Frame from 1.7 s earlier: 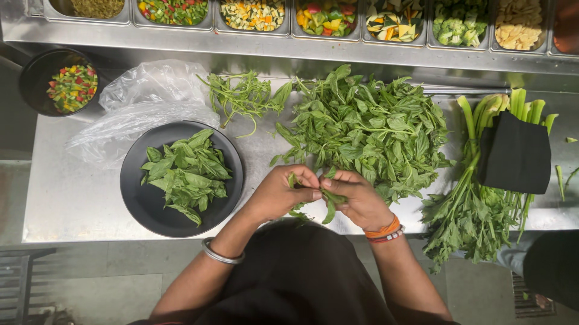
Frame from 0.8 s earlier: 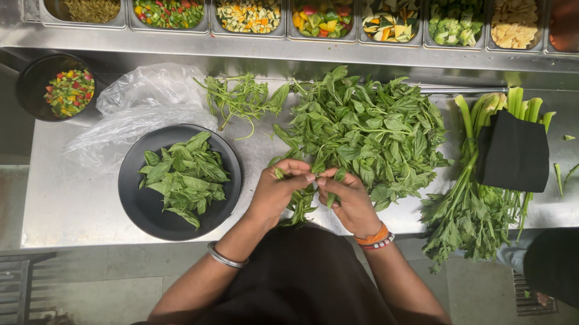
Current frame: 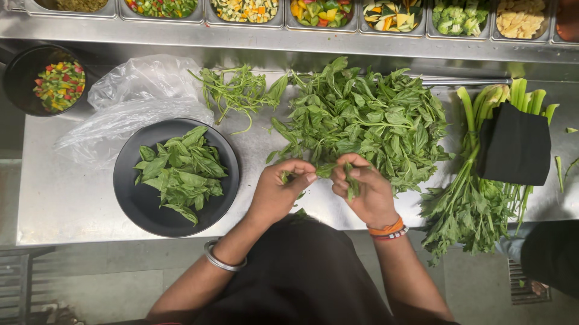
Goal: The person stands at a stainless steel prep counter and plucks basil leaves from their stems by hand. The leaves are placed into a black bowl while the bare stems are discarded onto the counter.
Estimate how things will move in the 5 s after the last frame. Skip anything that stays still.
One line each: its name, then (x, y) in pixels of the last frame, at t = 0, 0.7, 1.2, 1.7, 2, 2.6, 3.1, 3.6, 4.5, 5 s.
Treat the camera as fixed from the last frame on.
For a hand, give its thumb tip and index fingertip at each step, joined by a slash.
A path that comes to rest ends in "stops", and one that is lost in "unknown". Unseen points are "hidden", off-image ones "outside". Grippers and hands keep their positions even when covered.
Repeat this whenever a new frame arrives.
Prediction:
basil sprig: (300, 181) (273, 176) (304, 186) (307, 195) (304, 185) (300, 188) (306, 191) (298, 193) (299, 184) (300, 184)
handful of basil leaves: (351, 182) (339, 174) (354, 187) (347, 181) (344, 180) (348, 183) (345, 186) (342, 184) (358, 188) (340, 189)
left hand: (314, 178)/(314, 173) (316, 188)/(315, 182) (319, 189)/(320, 184) (317, 184)/(318, 181) (317, 183)/(315, 178) (296, 157)/(298, 150) (309, 172)/(312, 163) (313, 179)/(314, 174) (311, 179)/(309, 169) (312, 180)/(308, 169)
right hand: (352, 176)/(342, 165) (327, 184)/(324, 184) (351, 177)/(343, 176) (330, 187)/(327, 181) (325, 185)/(325, 183) (329, 181)/(323, 178) (328, 180)/(321, 180) (326, 193)/(323, 191) (353, 170)/(349, 171) (323, 185)/(321, 186)

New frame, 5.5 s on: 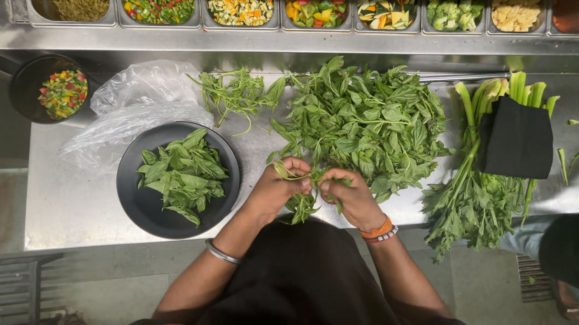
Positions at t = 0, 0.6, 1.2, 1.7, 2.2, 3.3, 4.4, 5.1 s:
basil sprig: (301, 188) (296, 188) (257, 191) (156, 230) (265, 186) hidden hidden (314, 168)
handful of basil leaves: (338, 189) (335, 187) (341, 174) (183, 148) hidden hidden hidden hidden
left hand: (309, 181)/(309, 170) (307, 181)/(304, 170) (235, 178)/(233, 166) (105, 211)/(99, 203) (252, 152)/(248, 146) unknown
right hand: (324, 186)/(322, 185) (321, 180)/(322, 179) (334, 157)/(331, 158) (179, 132)/(175, 117) (276, 203)/(282, 182) unknown

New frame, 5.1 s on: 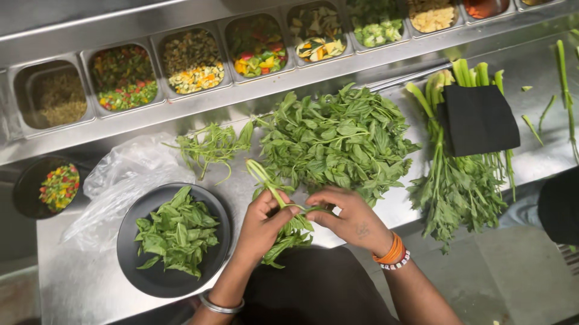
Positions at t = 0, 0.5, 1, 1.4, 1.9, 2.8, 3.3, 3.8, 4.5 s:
basil sprig: (285, 215) (284, 218) (285, 216) (286, 217) (290, 222) (283, 221) (280, 226) (289, 208) (290, 224)
handful of basil leaves: hidden hidden (333, 207) (328, 202) (326, 206) (322, 215) (322, 219) (336, 206) hidden
left hand: (294, 209)/(288, 205) (295, 212)/(296, 210) (286, 205)/(292, 202) (292, 205)/(291, 205) (302, 216)/(298, 213) (284, 207)/(289, 203) (283, 207)/(289, 206) (282, 208)/(289, 192) (294, 222)/(297, 212)
right hand: (309, 218)/(308, 204) (309, 215)/(307, 211) (326, 196)/(317, 197) (309, 212)/(310, 208) (312, 214)/(311, 214) (309, 207)/(299, 202) (328, 207)/(325, 213) (331, 199)/(318, 198) (312, 215)/(308, 217)

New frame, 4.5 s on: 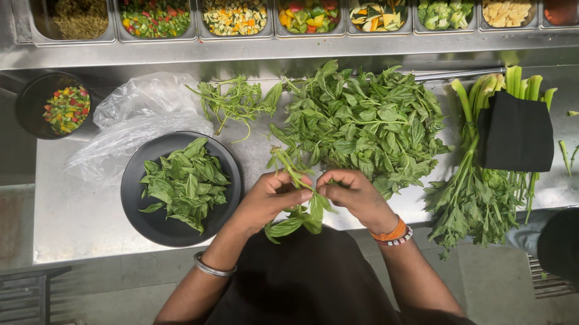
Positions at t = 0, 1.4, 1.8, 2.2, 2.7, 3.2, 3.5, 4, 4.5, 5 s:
handful of basil leaves: hidden hidden (337, 198) (346, 191) (332, 194) (353, 188) (332, 189) (330, 190) (349, 194) (337, 185)
left hand: (306, 196)/(311, 186) (313, 192)/(315, 189) (312, 188)/(312, 187) (310, 184)/(309, 181) (312, 186)/(312, 185) (298, 176)/(305, 171) (305, 180)/(310, 172) (306, 182)/(311, 176) (308, 188)/(308, 179) (309, 184)/(304, 179)
right hand: (325, 193)/(321, 194) (322, 198)/(317, 195) (335, 188)/(329, 189) (345, 183)/(340, 182) (320, 193)/(316, 195) (349, 181)/(337, 176) (314, 195)/(312, 187) (317, 195)/(317, 190) (343, 184)/(338, 184) (321, 190)/(319, 193)

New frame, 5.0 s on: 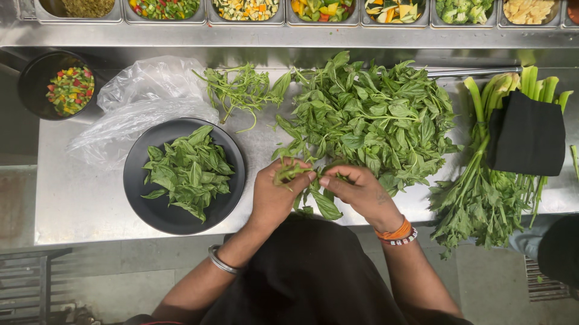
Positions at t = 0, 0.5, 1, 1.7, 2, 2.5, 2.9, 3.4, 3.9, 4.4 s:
basil sprig: (308, 183) (303, 180) (303, 179) (303, 180) (304, 182) (301, 177) (299, 169) (296, 167) (294, 171) (290, 180)
handful of basil leaves: (340, 177) (334, 179) (350, 189) (348, 194) (337, 178) (347, 195) (322, 185) (333, 207) (341, 211) (336, 208)
left hand: (311, 175)/(307, 170) (306, 173)/(298, 169) (308, 176)/(301, 171) (311, 179)/(303, 174) (312, 182)/(305, 176) (304, 172)/(298, 169) (307, 174)/(302, 168) (298, 168)/(292, 162) (301, 174)/(294, 166) (311, 179)/(304, 169)
right hand: (324, 182)/(321, 185) (315, 180)/(315, 176) (344, 174)/(342, 173) (337, 178)/(335, 181) (324, 180)/(317, 179) (340, 184)/(330, 185) (309, 186)/(312, 177) (340, 184)/(331, 191) (322, 174)/(317, 180) (329, 183)/(320, 190)

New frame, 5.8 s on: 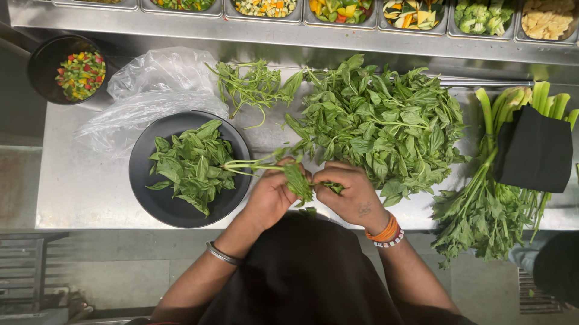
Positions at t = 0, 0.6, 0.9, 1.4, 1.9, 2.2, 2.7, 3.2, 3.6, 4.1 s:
basil sprig: (280, 170) (289, 173) (291, 174) (299, 170) (292, 147) (291, 154) (287, 161) (283, 168) (280, 171) (273, 172)
handful of basil leaves: (333, 188) (338, 201) (340, 201) (370, 159) (170, 155) hidden hidden hidden hidden hidden
left hand: (293, 172)/(297, 168) (312, 186)/(312, 179) (313, 190)/(312, 183) (315, 183)/(316, 176) (324, 186)/(330, 164) (318, 184)/(320, 156) (310, 175)/(309, 170) (301, 173)/(302, 169) (308, 182)/(307, 178) (304, 172)/(300, 172)
right hand: (320, 190)/(316, 182) (340, 188)/(335, 188) (341, 187)/(338, 189) (381, 133)/(369, 142) (156, 172)/(144, 145) (159, 187)/(135, 155) (323, 171)/(325, 152) (325, 190)/(325, 181) (330, 191)/(327, 190) (321, 183)/(324, 183)

